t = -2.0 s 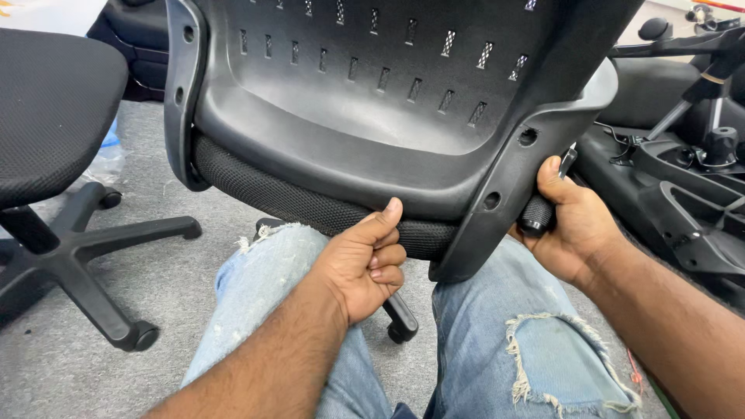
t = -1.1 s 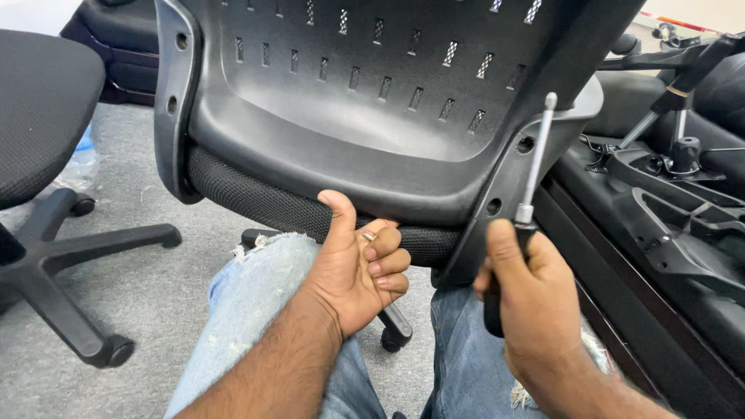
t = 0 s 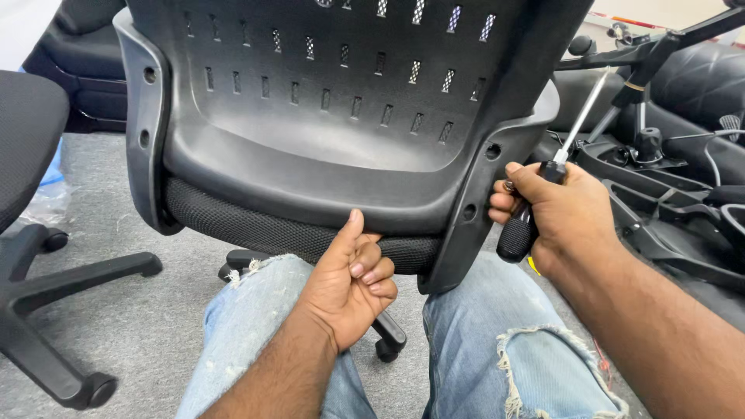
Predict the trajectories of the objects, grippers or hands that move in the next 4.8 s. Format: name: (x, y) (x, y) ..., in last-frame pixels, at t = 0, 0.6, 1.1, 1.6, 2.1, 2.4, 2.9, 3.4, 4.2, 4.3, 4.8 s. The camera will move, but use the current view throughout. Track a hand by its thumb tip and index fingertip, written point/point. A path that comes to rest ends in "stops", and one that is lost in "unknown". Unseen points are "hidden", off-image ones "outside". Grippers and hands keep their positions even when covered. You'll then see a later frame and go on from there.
black office chair with perforated backrest: (326, 140) (324, 139) (324, 137) (322, 138) (323, 137) (322, 138) (311, 146) (307, 142) (313, 140) (313, 142) (323, 141)
black-handled screwdriver: (556, 165) (567, 158) (550, 151) (544, 140) (542, 149) (530, 168) (534, 160) (528, 170) (530, 161) (531, 166) (528, 199)
small metal screw: (509, 185) (522, 158) (490, 149) (490, 146) (490, 143) (490, 141) (489, 139) (484, 143) (497, 132) stops
left hand: (354, 211)/(381, 233) (365, 217)/(375, 234) (371, 222)/(377, 237) (384, 234)/(364, 250) (387, 236)/(359, 251) (386, 234)/(359, 250) (398, 234)/(380, 253) (371, 210)/(375, 227) (392, 242)/(380, 243) (397, 245)/(394, 232) (401, 267)/(406, 213)
right hand: (512, 167)/(523, 169) (539, 136)/(537, 142) (505, 150)/(522, 139) (498, 147)/(520, 134) (494, 145)/(512, 150) (497, 151)/(506, 160) (496, 146)/(514, 147) (485, 158)/(499, 155) (495, 145)/(498, 139) (498, 157)/(517, 148) (511, 232)/(538, 197)

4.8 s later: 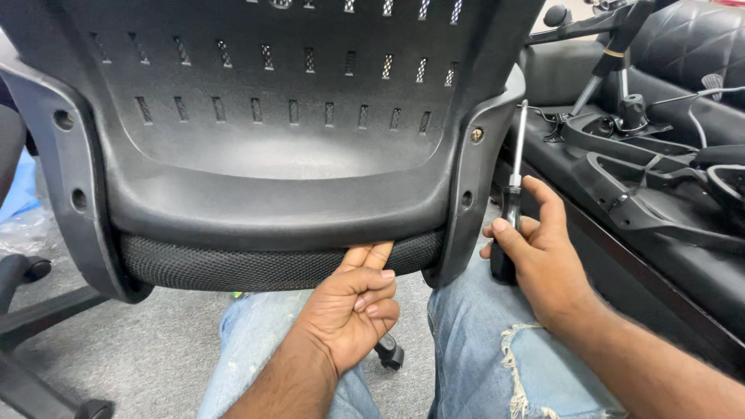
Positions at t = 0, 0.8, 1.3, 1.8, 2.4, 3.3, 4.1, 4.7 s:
black office chair with perforated backrest: (291, 157) (279, 157) (281, 149) (274, 149) (276, 151) (281, 150) (276, 149) (285, 151)
black-handled screwdriver: (513, 192) (550, 138) (531, 161) (517, 166) (526, 158) (514, 156) (521, 148) (521, 151)
small metal screw: (477, 134) (477, 134) (477, 134) (462, 130) (462, 129) (469, 124) (461, 123) (469, 122)
left hand: (386, 280)/(389, 220) (388, 254)/(394, 232) (344, 203)/(393, 222) (341, 206)/(382, 218) (342, 211)/(381, 224) (334, 188)/(406, 198) (336, 199)/(394, 217) (351, 195)/(402, 217)
right hand: (500, 229)/(524, 188) (576, 188)/(581, 140) (558, 216)/(555, 161) (538, 212)/(533, 162) (542, 185)/(538, 152) (528, 178)/(534, 163) (549, 185)/(562, 134) (573, 147)/(562, 154)

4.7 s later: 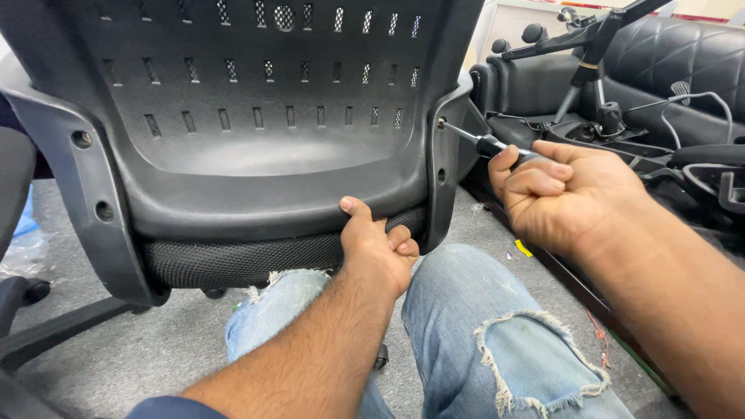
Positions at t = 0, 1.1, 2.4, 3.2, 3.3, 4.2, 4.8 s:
right hand: (534, 140)/(524, 145) (511, 189)/(531, 152) (521, 193)/(527, 134) (504, 186)/(534, 157) (489, 161)/(502, 160) (500, 169)/(524, 160) (503, 150)/(506, 154)

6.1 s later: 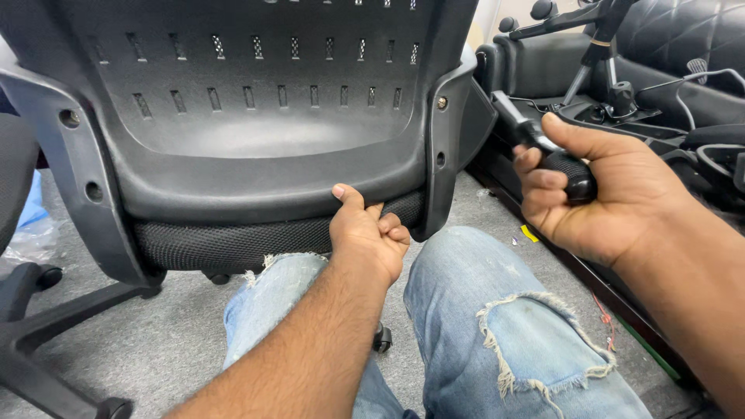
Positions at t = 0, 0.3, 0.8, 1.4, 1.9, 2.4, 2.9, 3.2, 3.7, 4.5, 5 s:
black-handled screwdriver: (533, 136) (540, 122) (481, 132) (487, 140) (491, 150) (535, 163) (505, 160) (499, 156) (496, 152) (503, 126) (501, 133)
left hand: (335, 178)/(384, 207) (325, 179)/(381, 211) (417, 181)/(415, 197) (428, 208)/(409, 209) (447, 188)/(453, 209) (447, 200)/(444, 202) (456, 191)/(449, 195) (453, 190)/(446, 196) (454, 191)/(449, 197) (450, 192)/(441, 196) (453, 189)/(450, 192)
right hand: (547, 116)/(529, 141) (520, 129)/(506, 134) (448, 160)/(459, 155) (452, 169)/(455, 166) (453, 174)/(468, 174) (515, 177)/(529, 179) (514, 201)/(513, 161) (513, 196)/(511, 158) (507, 183)/(500, 124) (550, 138)/(551, 145) (535, 178)/(557, 124)

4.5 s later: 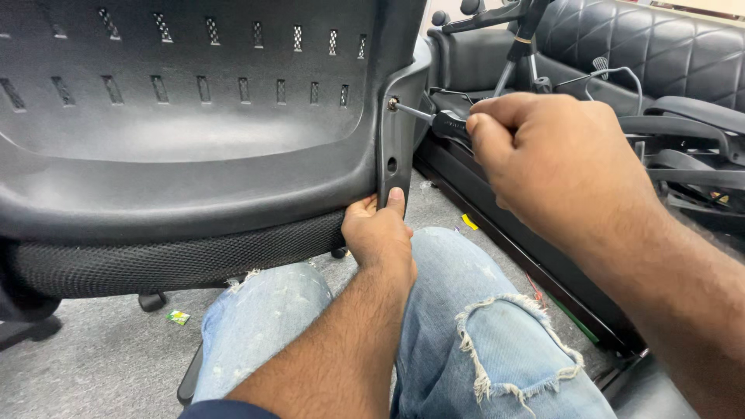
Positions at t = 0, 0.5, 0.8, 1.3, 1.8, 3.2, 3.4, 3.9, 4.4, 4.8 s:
black office chair with perforated backrest: (200, 140) (204, 138) (211, 144) (196, 142) (195, 148) (195, 148) (195, 148) (195, 148) (198, 137) (156, 130)
black-handled screwdriver: (446, 123) (444, 130) (436, 146) (412, 154) (424, 171) (438, 193) (444, 214) (492, 184) (420, 169) (421, 147)
small metal screw: (393, 104) (395, 104) (395, 109) (387, 113) (391, 117) (394, 123) (394, 138) (302, 181) (200, 227) (145, 204)
left hand: (397, 191)/(388, 195) (400, 188)/(397, 191) (400, 194)/(397, 197) (377, 205)/(391, 212) (413, 145)/(422, 173) (394, 140)/(412, 169) (378, 116)/(413, 148) (245, 211)/(268, 227) (177, 208)/(212, 196) (103, 184)/(152, 167)
right hand: (491, 134)/(492, 141) (480, 175)/(496, 120) (456, 133)/(434, 154) (431, 161)/(407, 189) (441, 167)/(407, 189) (481, 210)/(438, 226) (490, 240)/(454, 256) (468, 220)/(470, 220) (359, 215)/(383, 194) (358, 202)/(395, 178)

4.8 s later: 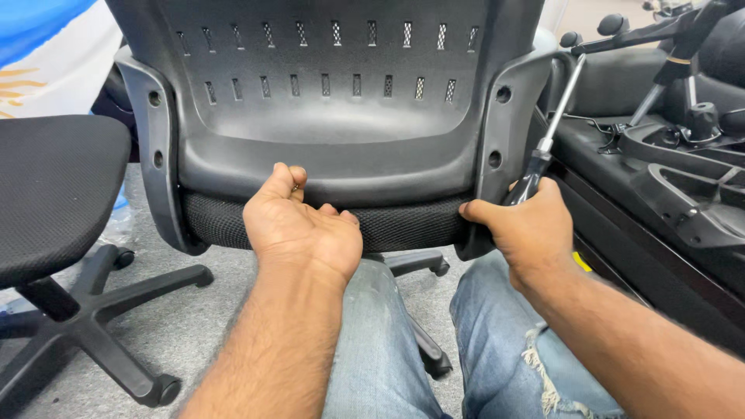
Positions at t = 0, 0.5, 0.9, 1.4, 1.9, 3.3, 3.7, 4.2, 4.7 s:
black office chair with perforated backrest: (326, 126) (330, 149) (333, 167) (323, 163) (321, 169) (323, 170) (329, 169) (339, 169) (338, 172)
black-handled screwdriver: (539, 159) (559, 150) (560, 171) (542, 147) (542, 161) (539, 173) (538, 175) (542, 183) (541, 188)
small metal screw: (297, 186) (311, 201) hidden hidden hidden hidden hidden (488, 138) hidden
left hand: (283, 163)/(311, 156) (290, 176)/(319, 176) (289, 184)/(318, 190) (255, 174)/(291, 170) (273, 184)/(303, 188) (302, 213)/(337, 224) (346, 221)/(365, 233) (512, 143)/(483, 138) (517, 119)/(500, 106)
right hand: (467, 207)/(507, 189) (490, 207)/(512, 189) (494, 211)/(506, 196) (476, 194)/(512, 180) (478, 205)/(500, 188) (479, 215)/(496, 204) (480, 216)/(490, 208) (482, 225)/(500, 212) (480, 235)/(500, 222)

